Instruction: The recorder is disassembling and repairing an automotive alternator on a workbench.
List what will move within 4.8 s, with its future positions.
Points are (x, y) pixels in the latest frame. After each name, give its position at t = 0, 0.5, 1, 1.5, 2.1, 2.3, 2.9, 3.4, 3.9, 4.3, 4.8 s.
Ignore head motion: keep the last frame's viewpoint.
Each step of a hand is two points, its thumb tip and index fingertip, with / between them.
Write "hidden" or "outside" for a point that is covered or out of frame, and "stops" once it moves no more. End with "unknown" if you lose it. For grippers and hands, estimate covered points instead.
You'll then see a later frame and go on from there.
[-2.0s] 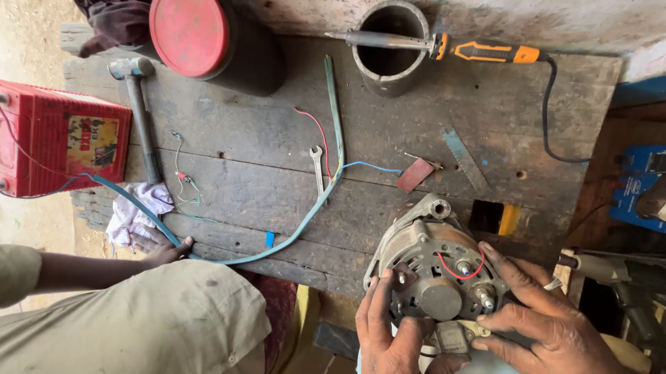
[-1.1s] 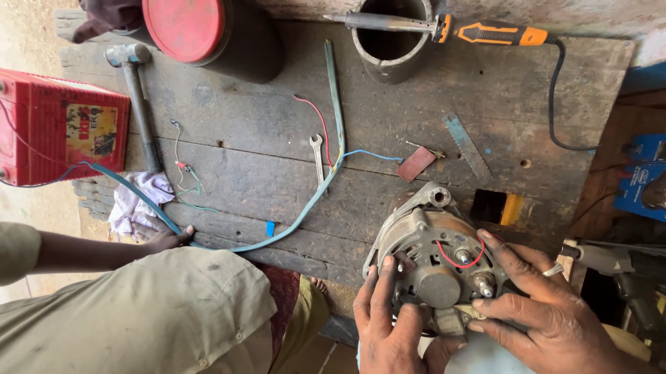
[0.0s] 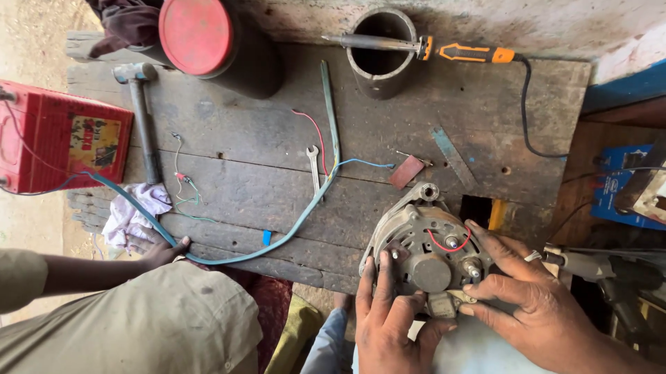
grey metal alternator with red wire: (427, 250) (427, 252) (430, 250) (437, 252) (458, 280) (462, 288) (450, 274) (441, 261) (442, 254) (436, 254) (436, 257)
beige voltage regulator with brush holder: (442, 304) (445, 310) (445, 309) (450, 306) (470, 329) (472, 331) (457, 315) (453, 308) (454, 305) (449, 307) (452, 314)
left hand: (454, 325)/(418, 299) (455, 331)/(421, 299) (459, 330)/(417, 291) (457, 325)/(424, 300) (449, 318)/(439, 309) (451, 330)/(444, 312) (465, 351)/(436, 314) (451, 343)/(430, 304) (435, 339)/(426, 302) (458, 336)/(429, 297) (459, 340)/(432, 301)
right hand: (467, 314)/(476, 301) (472, 317)/(475, 308) (474, 319)/(479, 303) (482, 321)/(486, 293) (496, 333)/(495, 302) (495, 334)/(495, 303) (488, 322)/(489, 294) (483, 310)/(480, 282) (486, 309)/(479, 285) (477, 314)/(474, 286) (486, 328)/(486, 300)

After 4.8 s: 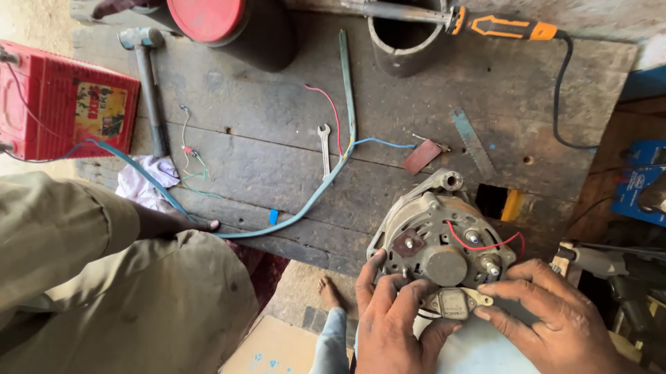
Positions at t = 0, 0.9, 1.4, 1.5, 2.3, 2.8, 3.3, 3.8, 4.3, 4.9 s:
beige voltage regulator with brush holder: (453, 303) (457, 313) (457, 315) (455, 317) (456, 314) (454, 312) (450, 310) (450, 304) stops
left hand: (459, 328)/(434, 287) (472, 337)/(432, 292) (469, 337)/(434, 293) (467, 335)/(432, 293) (464, 333)/(429, 299) (462, 330)/(429, 300) (464, 327)/(431, 297) (459, 327)/(435, 289) (458, 321)/(438, 288) (461, 325)/(441, 294)
right hand: (486, 320)/(488, 292) (489, 332)/(489, 304) (488, 335)/(487, 305) (492, 343)/(484, 307) (483, 325)/(481, 312) (479, 327)/(480, 308) (480, 330)/(480, 313) (473, 318)/(472, 298) (474, 314)/(471, 292) (469, 315)/(467, 295)

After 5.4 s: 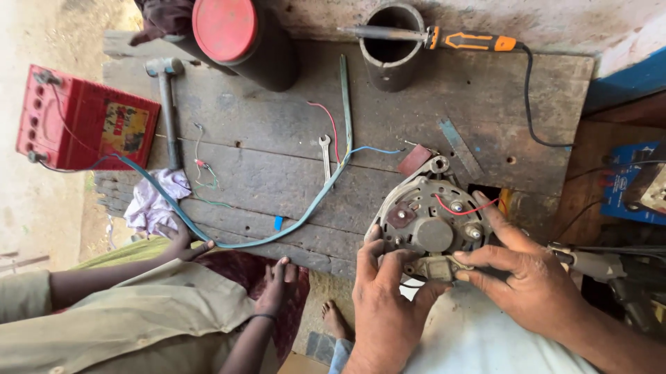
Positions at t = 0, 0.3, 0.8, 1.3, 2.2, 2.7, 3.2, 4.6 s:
grey metal alternator with red wire: (432, 218) (428, 215) (430, 209) (433, 212) (451, 272) (446, 271) (434, 224) (440, 201)
beige voltage regulator with brush holder: (438, 268) (435, 266) (437, 262) (441, 264) (464, 343) (458, 336) (444, 275) (446, 241)
left hand: (445, 285)/(412, 255) (439, 285)/(416, 253) (447, 282)/(426, 246) (446, 283)/(423, 249) (297, 278)/(301, 265) (421, 301)/(423, 294) (440, 284)/(426, 261) (455, 262)/(429, 235)
right hand: (464, 279)/(461, 261) (462, 278)/(459, 260) (459, 275)/(457, 255) (459, 277)/(459, 260) (526, 281)/(514, 279) (519, 285)/(509, 281) (481, 285)/(472, 253) (465, 245)/(468, 230)

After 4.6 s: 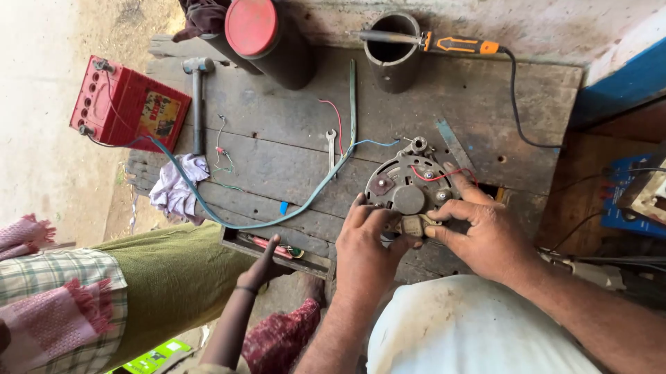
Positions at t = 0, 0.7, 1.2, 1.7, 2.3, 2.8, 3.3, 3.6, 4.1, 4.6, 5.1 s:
grey metal alternator with red wire: (410, 189) (407, 189) (392, 184) (408, 190) (420, 190) (392, 180) (390, 177) (393, 179) (391, 179) (389, 185) (387, 190)
beige voltage regulator with brush holder: (413, 225) (412, 224) (400, 219) (435, 227) (451, 221) (404, 214) (393, 212) (396, 214) (395, 215) (394, 220) (391, 219)
left hand: (418, 242)/(396, 217) (415, 241)/(396, 217) (401, 235)/(341, 169) (406, 238)/(358, 176) (408, 239)/(380, 160) (392, 229)/(373, 167) (397, 224)/(379, 163) (401, 227)/(383, 168) (397, 227)/(380, 167) (398, 237)/(379, 175) (400, 242)/(378, 177)
right hand: (431, 231)/(435, 219) (412, 228)/(430, 208) (400, 223)/(421, 141) (437, 233)/(448, 154) (458, 220)/(462, 145) (399, 219)/(435, 141) (397, 214)/(450, 153) (401, 216)/(449, 154) (398, 217)/(446, 153) (395, 219)/(437, 148) (444, 213)/(463, 166)

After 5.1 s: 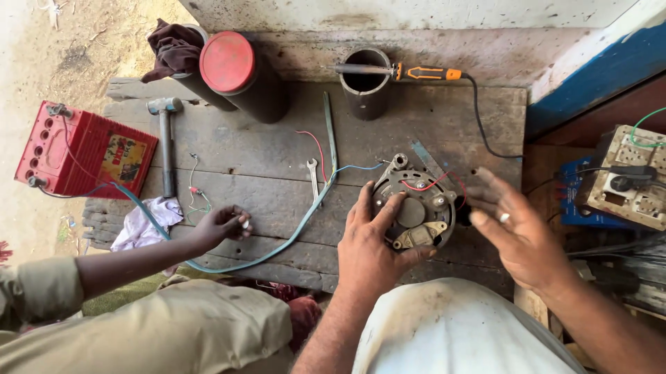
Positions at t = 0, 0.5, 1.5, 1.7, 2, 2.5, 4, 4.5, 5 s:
grey metal alternator with red wire: (412, 206) (413, 200) (406, 196) (404, 196) (407, 197) (408, 198) (411, 196) (408, 195) (406, 194)
left hand: (431, 258)/(401, 194) (430, 252)/(401, 192) (380, 249)/(374, 233) (373, 238)/(376, 232) (380, 212)/(380, 203) (384, 215)/(376, 205) (391, 219)/(384, 207) (381, 221)/(378, 211) (380, 219)/(378, 205)
right hand: (470, 224)/(478, 179) (428, 237)/(433, 203) (411, 218)/(429, 166) (411, 219)/(429, 165) (413, 221)/(428, 167) (413, 223)/(429, 169) (416, 223)/(428, 165) stops

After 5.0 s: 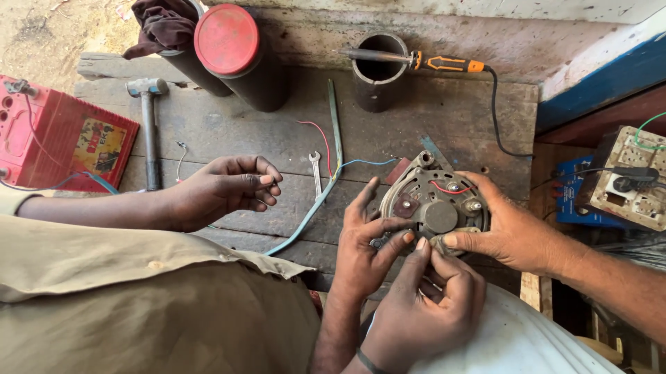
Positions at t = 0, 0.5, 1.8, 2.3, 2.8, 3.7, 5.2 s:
grey metal alternator with red wire: (435, 208) (436, 207) (433, 204) (433, 203) (433, 200) (442, 201) (467, 223)
beige voltage regulator with brush holder: (445, 244) (446, 242) (445, 237) (446, 234) (446, 230) (445, 229) hidden
left hand: (408, 236)/(406, 220) (406, 246)/(406, 222) (403, 234)/(417, 249) (403, 228)/(423, 247) (415, 231)/(422, 246) (437, 249)/(479, 169) (471, 261)/(496, 198)
right hand: (444, 240)/(454, 174) (446, 238)/(453, 173) (445, 232)/(453, 168) (443, 230)/(453, 167) (443, 226)/(454, 167) (442, 222)/(455, 167) (498, 256)/(487, 238)

